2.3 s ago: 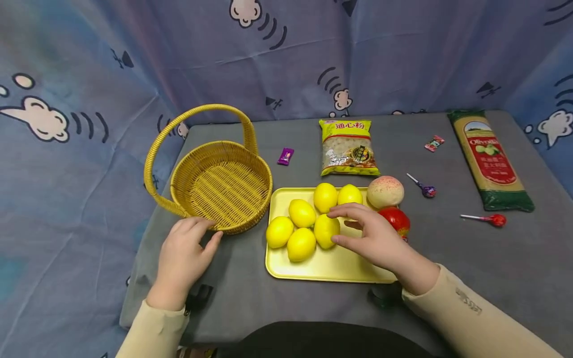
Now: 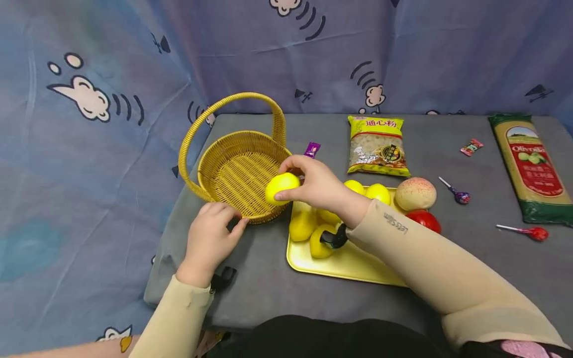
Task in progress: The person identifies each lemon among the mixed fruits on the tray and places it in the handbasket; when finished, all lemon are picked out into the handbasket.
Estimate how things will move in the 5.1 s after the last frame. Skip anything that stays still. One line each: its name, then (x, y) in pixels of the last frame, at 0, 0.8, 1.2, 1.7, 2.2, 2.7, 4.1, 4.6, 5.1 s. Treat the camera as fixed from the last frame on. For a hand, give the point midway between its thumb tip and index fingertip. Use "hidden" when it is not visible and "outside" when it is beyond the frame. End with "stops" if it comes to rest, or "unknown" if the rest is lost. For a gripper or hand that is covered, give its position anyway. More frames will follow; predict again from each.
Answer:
yellow lemon: (282, 189) (224, 168) stops
yellow lemon: (322, 242) (322, 242) (324, 242) (322, 248) (318, 248) (270, 194) (247, 201) stops
right hand: (288, 186) (301, 201) (328, 237) (329, 249) (325, 248) (279, 193) (305, 218) (303, 228) (301, 225)

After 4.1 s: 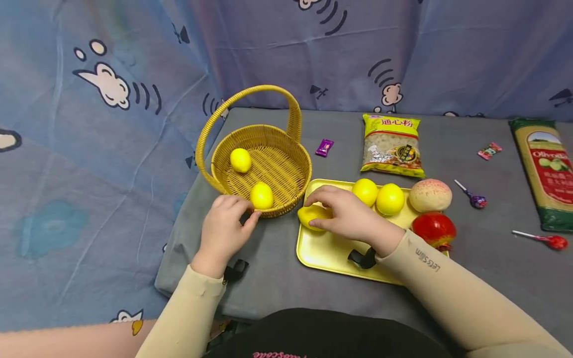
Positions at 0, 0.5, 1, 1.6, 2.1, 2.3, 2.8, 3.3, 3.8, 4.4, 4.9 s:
yellow lemon: (313, 218) (313, 221) (312, 218) (281, 182) (280, 188) (279, 191) (279, 181) stops
yellow lemon: (347, 202) (347, 202) (347, 202) (347, 202) (347, 202) (347, 202) (347, 202) (341, 201) (337, 206) (324, 179) (290, 165)
right hand: (317, 214) (314, 225) (313, 221) (284, 186) (284, 191) (287, 187) (336, 183) (340, 202) (335, 207) (327, 174) (293, 165)

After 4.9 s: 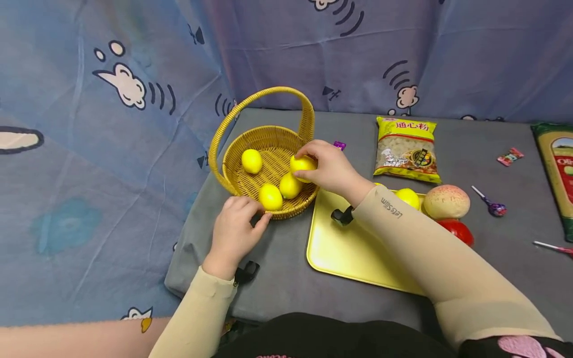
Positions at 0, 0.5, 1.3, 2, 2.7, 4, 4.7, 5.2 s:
yellow lemon: (389, 199) (389, 199) (389, 199) (381, 200) (369, 202) (298, 191) stops
right hand: (305, 167) (304, 173) (337, 165) (375, 197) (366, 203) (302, 189) (320, 187) (353, 194)

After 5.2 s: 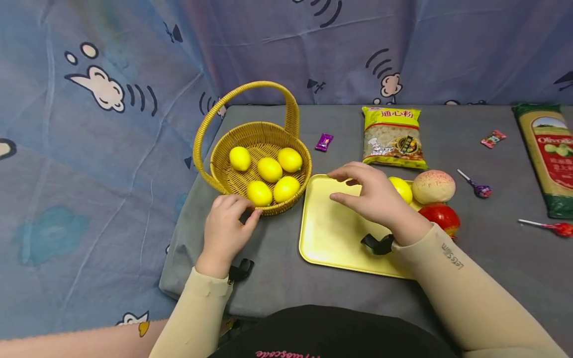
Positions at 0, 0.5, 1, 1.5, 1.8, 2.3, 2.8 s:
yellow lemon: (400, 190) (396, 193) (377, 195) (356, 195) (335, 178) (293, 165) (284, 165)
right hand: (339, 186) (397, 184) (379, 194) (359, 195) (339, 178) (297, 166) (290, 166)

